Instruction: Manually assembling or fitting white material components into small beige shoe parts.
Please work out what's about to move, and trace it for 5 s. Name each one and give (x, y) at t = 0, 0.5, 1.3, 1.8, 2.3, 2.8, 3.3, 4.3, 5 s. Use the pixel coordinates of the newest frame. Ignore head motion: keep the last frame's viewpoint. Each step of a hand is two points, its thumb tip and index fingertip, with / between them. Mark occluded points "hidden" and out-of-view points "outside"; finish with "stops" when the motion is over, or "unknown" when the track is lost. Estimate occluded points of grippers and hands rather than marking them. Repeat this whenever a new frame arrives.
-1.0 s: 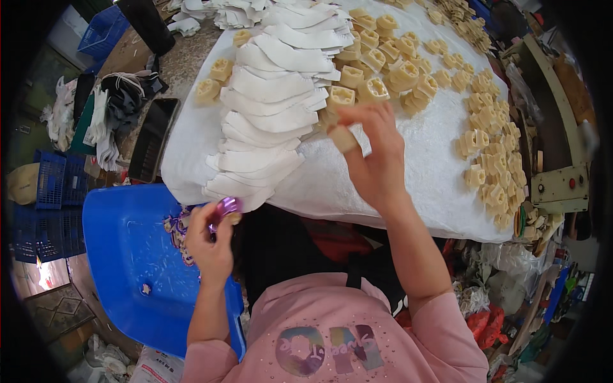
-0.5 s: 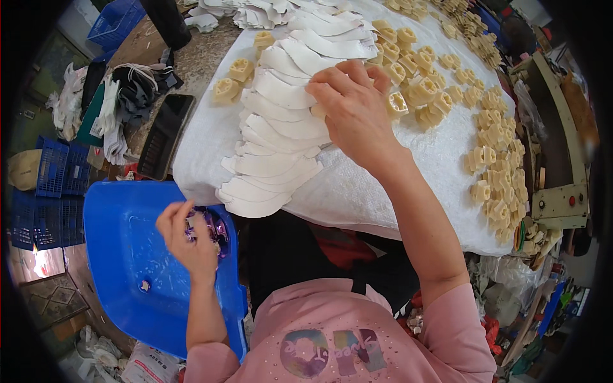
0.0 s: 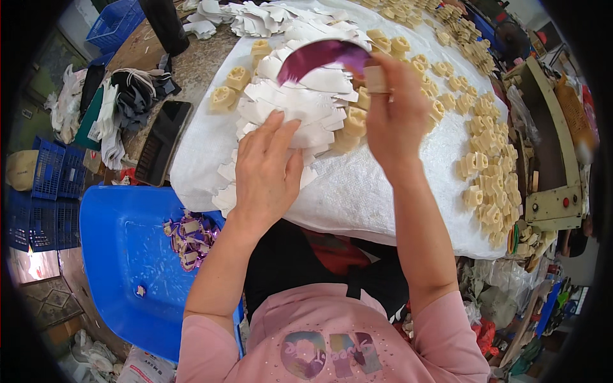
curved white and metallic purple strip: (321, 55) (316, 181) (344, 198) (391, 219) (343, 203) (340, 218) (342, 218) (364, 239) (327, 225)
beige plastic shoe heel: (388, 112) (388, 112) (398, 168) (401, 164) (413, 211) (376, 238) (372, 228) (380, 237) (342, 216)
short stack of beige shoe heels: (387, 125) (387, 125) (390, 185) stops
left hand: (292, 154)/(295, 122) (314, 176)/(335, 169) (338, 193)/(353, 187) (389, 224)/(393, 211) (344, 202)/(357, 197) (341, 221)/(359, 210) (346, 227)/(357, 217) (364, 239)/(364, 231) (325, 226)/(334, 226)
right hand: (370, 79)/(367, 61) (390, 173)/(399, 150) (392, 177)/(401, 171) (401, 182)/(399, 162) (401, 221)/(417, 197) (369, 235)/(387, 231) (370, 228)/(387, 223) (368, 244)/(377, 238) (363, 254)/(377, 237)

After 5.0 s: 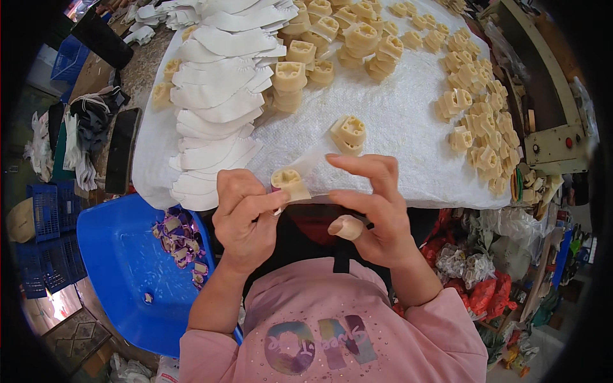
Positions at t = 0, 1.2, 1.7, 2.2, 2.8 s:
curved white and metallic purple strip: (280, 196) (322, 219) (303, 195) (326, 198) (330, 212)
beige plastic shoe heel: (290, 184) (334, 221) (322, 198) (336, 202) (342, 204)
left hand: (281, 198)/(284, 197) (319, 223)/(318, 224) (315, 201)/(308, 193) (327, 202)/(320, 197) (336, 229)/(338, 217)
right hand: (325, 224)/(332, 202) (341, 213)/(329, 185) (345, 182)/(335, 155) (337, 201)/(342, 191) (342, 213)/(339, 163)

